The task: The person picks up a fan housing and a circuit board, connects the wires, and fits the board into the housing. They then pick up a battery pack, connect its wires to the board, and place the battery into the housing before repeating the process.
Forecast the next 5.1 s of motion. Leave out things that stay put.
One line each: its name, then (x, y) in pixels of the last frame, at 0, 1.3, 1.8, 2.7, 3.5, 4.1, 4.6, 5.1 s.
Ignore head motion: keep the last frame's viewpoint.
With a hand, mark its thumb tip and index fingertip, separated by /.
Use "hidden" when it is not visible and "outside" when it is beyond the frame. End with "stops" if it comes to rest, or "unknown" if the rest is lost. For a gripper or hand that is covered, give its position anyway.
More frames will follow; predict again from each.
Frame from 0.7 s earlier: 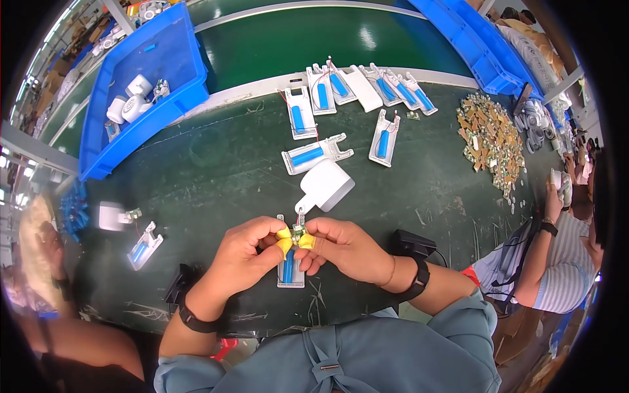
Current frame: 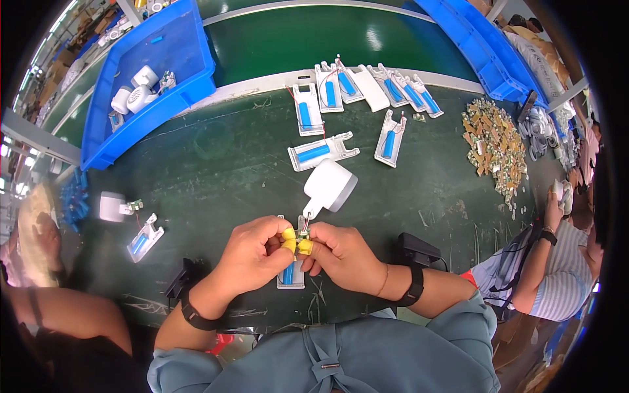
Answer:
white round fan head: (329, 186) (314, 198) (306, 200) (307, 200) (312, 211) (326, 198) stops
white handle shell with blue battery: (290, 270) (290, 270) (290, 270) (290, 270) (297, 217) (263, 231) stops
small green circuit board: (303, 234) (283, 252) (261, 240) (253, 219) (266, 222) (275, 224) stops
left hand: (285, 250)/(289, 237) (262, 259)/(275, 249) (244, 248)/(252, 237) (260, 221)/(268, 195) (261, 222)/(276, 213) (259, 234)/(272, 214) (262, 237)/(272, 219) (263, 237)/(272, 219)
right hand: (307, 245)/(300, 246) (292, 256)/(280, 259) (293, 264)/(279, 264) (291, 262)/(280, 264) (289, 266)/(278, 266) (295, 252)/(289, 236) (296, 253)/(288, 238) (326, 223)/(345, 172)

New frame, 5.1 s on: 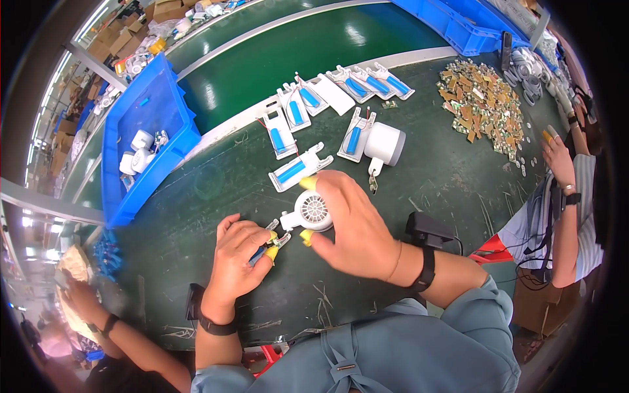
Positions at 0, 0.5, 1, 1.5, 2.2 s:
white round fan head: (314, 209) (314, 217) (316, 218) (271, 219) (108, 164)
white handle shell with blue battery: (258, 253) (257, 256) (258, 253) (231, 243) (125, 180)
left hand: (266, 256)/(269, 238) (264, 260)/(270, 243) (266, 257)/(270, 241) (210, 222)/(209, 203) (245, 199)/(242, 179)
right hand: (313, 232)/(313, 183) (307, 218)/(313, 199) (305, 213)/(318, 210) (315, 201)/(314, 197) (311, 225)/(309, 209)

